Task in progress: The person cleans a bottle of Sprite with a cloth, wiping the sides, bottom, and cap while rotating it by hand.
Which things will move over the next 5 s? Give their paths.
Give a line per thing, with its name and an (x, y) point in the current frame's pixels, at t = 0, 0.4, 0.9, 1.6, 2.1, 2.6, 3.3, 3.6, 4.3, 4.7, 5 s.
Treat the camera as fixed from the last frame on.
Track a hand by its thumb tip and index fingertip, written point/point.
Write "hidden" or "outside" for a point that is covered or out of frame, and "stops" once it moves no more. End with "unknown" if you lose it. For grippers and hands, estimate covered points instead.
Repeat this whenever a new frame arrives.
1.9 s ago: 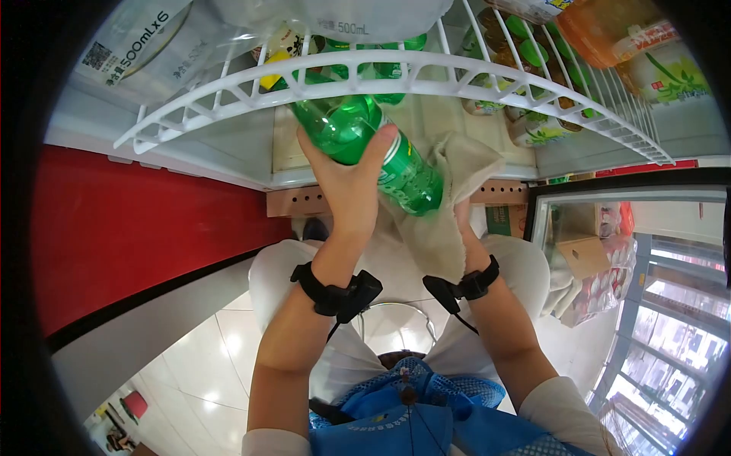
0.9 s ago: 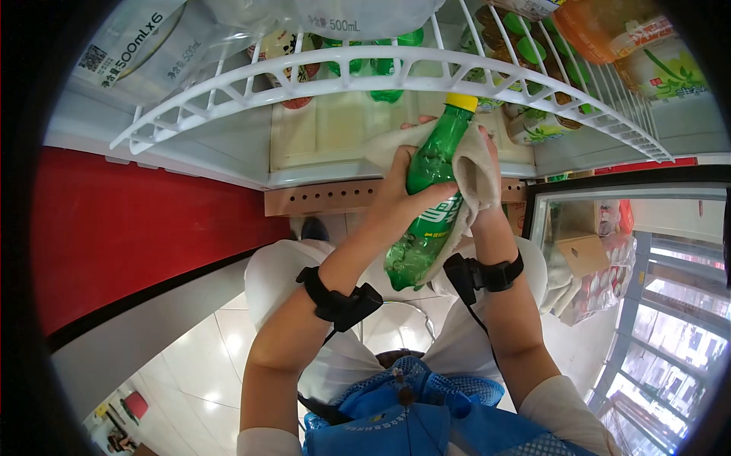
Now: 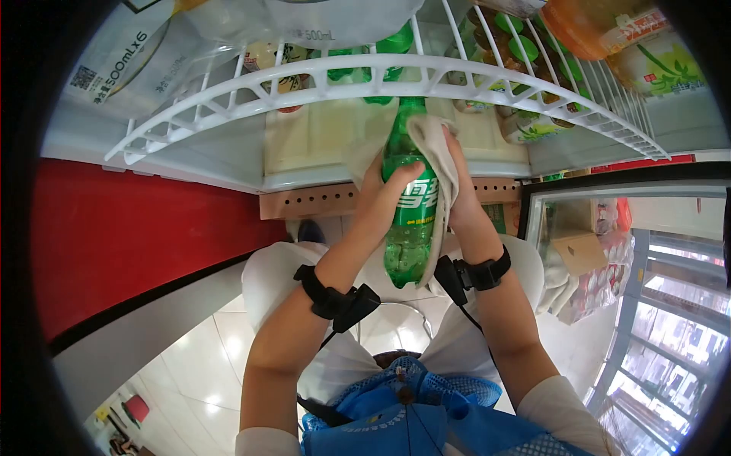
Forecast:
green Sprite bottle with yellow cap: (411, 192) (367, 159) (363, 158) (345, 168) (377, 151) (343, 145) (328, 149) (359, 171) (370, 147) (370, 166) (334, 157)
beige cloth: (436, 171) (386, 191) (383, 202) (395, 215) (406, 208) (406, 194) (400, 180) (394, 198) (398, 190) (419, 214) (402, 216)
left hand: (418, 166)/(410, 150) (358, 130)/(363, 127) (365, 124)/(354, 116) (353, 156)/(315, 117) (408, 158)/(347, 104) (342, 126)/(320, 100) (327, 123)/(306, 111) (344, 134)/(358, 130) (397, 137)/(367, 122) (351, 123)/(361, 125) (299, 124)/(304, 120)
right hand: (444, 137)/(411, 136) (387, 194)/(375, 176) (379, 211)/(386, 164) (412, 164)/(378, 168) (437, 165)/(408, 156) (432, 159)/(412, 153) (403, 183)/(407, 169) (398, 189)/(383, 175) (385, 191)/(401, 158) (420, 151)/(387, 162) (422, 156)/(391, 161)

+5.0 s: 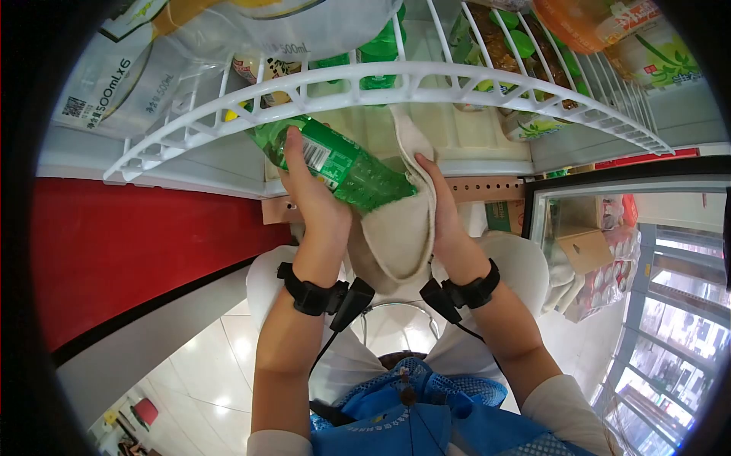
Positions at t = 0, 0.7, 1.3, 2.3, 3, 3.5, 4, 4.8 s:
green Sprite bottle with yellow cap: (331, 162) (370, 156) (359, 160) (418, 186) (402, 156) (402, 167) (427, 191) (397, 175)
beige cloth: (402, 219) (400, 223) (398, 234) (427, 238) (435, 219) (400, 209) (470, 199) (415, 235)
left hand: (294, 131)/(300, 126) (386, 150)/(365, 124) (393, 176)/(332, 122) (445, 216)/(414, 149) (435, 178)/(391, 127) (419, 161)/(402, 138) (438, 175)/(430, 156) (396, 181)/(385, 135)
right hand: (421, 158)/(390, 163) (415, 170)/(390, 170) (403, 168)/(374, 176) (418, 168)/(391, 157) (424, 197)/(418, 178) (392, 216)/(450, 151) (464, 172)/(449, 156) (378, 223)/(386, 182)

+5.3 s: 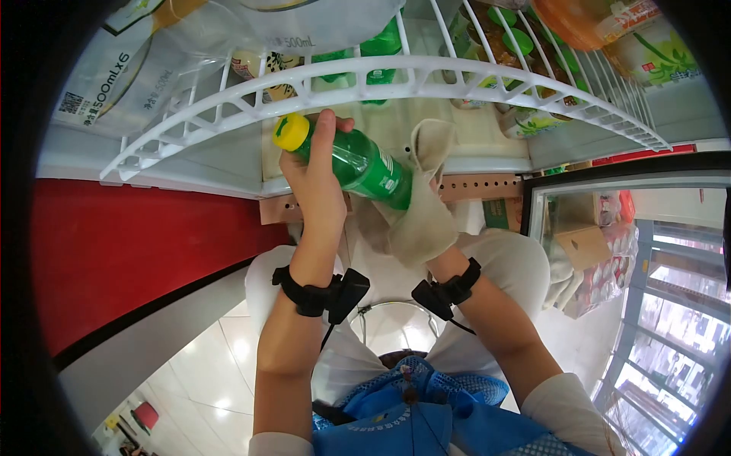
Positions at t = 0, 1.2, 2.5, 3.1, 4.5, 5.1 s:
green Sprite bottle with yellow cap: (354, 163) (378, 199) (338, 167) (381, 182) (372, 187) (330, 160)
beige cloth: (420, 211) (427, 211) (435, 214) (422, 195) (429, 214) (371, 176)
left hand: (335, 119)/(328, 118) (400, 189)/(392, 177) (321, 134)/(306, 112) (406, 178)/(391, 152) (400, 181)/(387, 150) (339, 134)/(319, 127)
right hand: (399, 177)/(395, 162) (388, 213)/(382, 183) (394, 199)/(402, 158) (411, 172)/(399, 155) (384, 199)/(384, 170) (361, 204)/(388, 148)

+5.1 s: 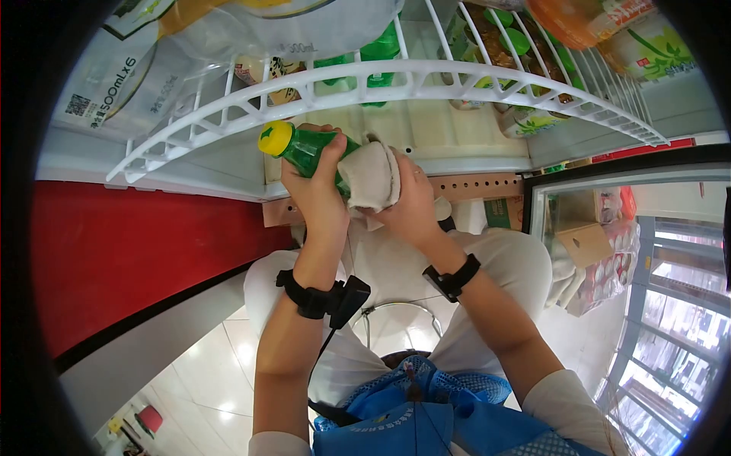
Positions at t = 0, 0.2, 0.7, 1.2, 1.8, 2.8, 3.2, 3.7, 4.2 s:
green Sprite bottle with yellow cap: (331, 162) (336, 163) (351, 175) (361, 170) (368, 170) (339, 161) (395, 183) (347, 177) (340, 166)
beige cloth: (372, 177) (385, 177) (416, 188) (413, 187) (414, 188) (414, 178) (429, 188) (405, 214) (389, 215)
left hand: (340, 136)/(320, 130) (351, 142)/(332, 129) (349, 151)/(332, 125) (389, 159)/(363, 137) (395, 162)/(372, 139) (349, 132)/(325, 117) (423, 186)/(410, 157) (323, 121)/(328, 107) (307, 115)/(304, 107)
right hand: (363, 205)/(388, 149) (368, 219)/(376, 158) (396, 167)/(377, 159) (407, 172)/(381, 169) (395, 171)/(388, 160) (397, 194)/(395, 178) (425, 150)/(395, 150) (388, 195)/(372, 183) (392, 205)/(370, 196)

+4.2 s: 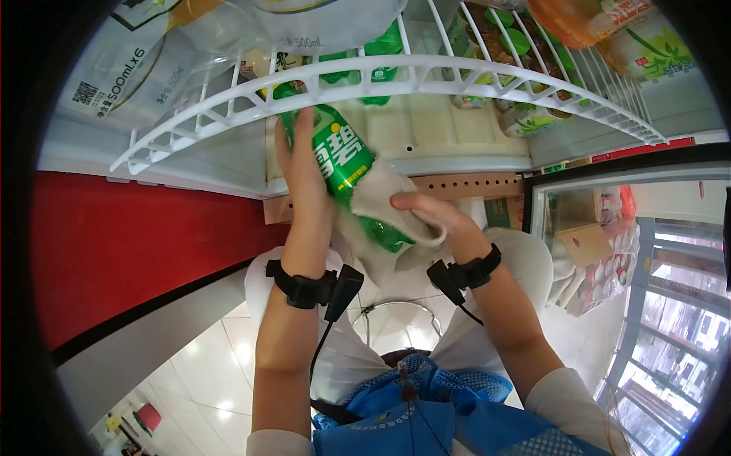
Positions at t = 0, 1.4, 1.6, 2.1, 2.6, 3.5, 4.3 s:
green Sprite bottle with yellow cap: (343, 162) (419, 200) (413, 184) (433, 206) (412, 180) (366, 158) (348, 162)
beige cloth: (391, 211) (442, 145) (430, 147) (469, 161) (430, 149) (384, 180) (407, 234)
left hand: (310, 111)/(307, 104) (424, 161)/(428, 162) (431, 178)/(403, 149) (425, 167)/(452, 189) (436, 187)/(406, 156) (327, 131)/(358, 127) (311, 122)/(309, 114)
right hand: (393, 201)/(371, 192) (444, 132)/(424, 134) (427, 131)/(424, 119) (456, 145)/(432, 153) (431, 131)/(424, 119) (389, 180)/(375, 170) (407, 157)/(382, 161)

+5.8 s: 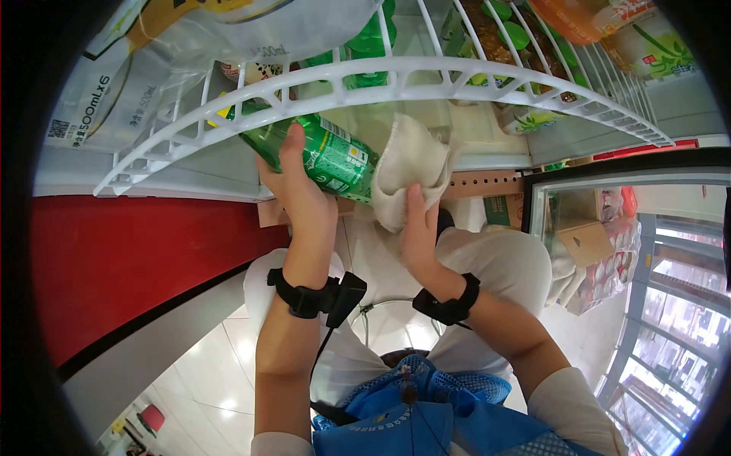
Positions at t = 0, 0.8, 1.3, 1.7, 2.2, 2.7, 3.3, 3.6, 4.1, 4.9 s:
green Sprite bottle with yellow cap: (326, 154) (318, 141) (343, 155) (321, 136) (353, 158) (350, 140) (348, 164) (340, 154) (381, 166) (359, 151)
beige cloth: (409, 171) (410, 162) (391, 237) (394, 167) (406, 232) (404, 190) (408, 201) (408, 184) (422, 180) (391, 201)
left hand: (295, 127)/(279, 115) (337, 125)/(300, 121) (351, 131)/(319, 107) (363, 135)/(302, 115) (384, 153)/(356, 124) (394, 157)/(319, 112) (354, 137)/(313, 123) (361, 139)/(310, 128) (397, 153)/(379, 131) (379, 149)/(349, 132)
right hand: (413, 186)/(415, 166) (400, 183)/(423, 150) (404, 179)/(368, 182) (382, 194)/(390, 165) (409, 165)/(377, 170) (401, 184)/(392, 164) (407, 161)/(376, 163) (412, 180)/(403, 169) (408, 158)/(387, 156) (375, 225)/(380, 174)

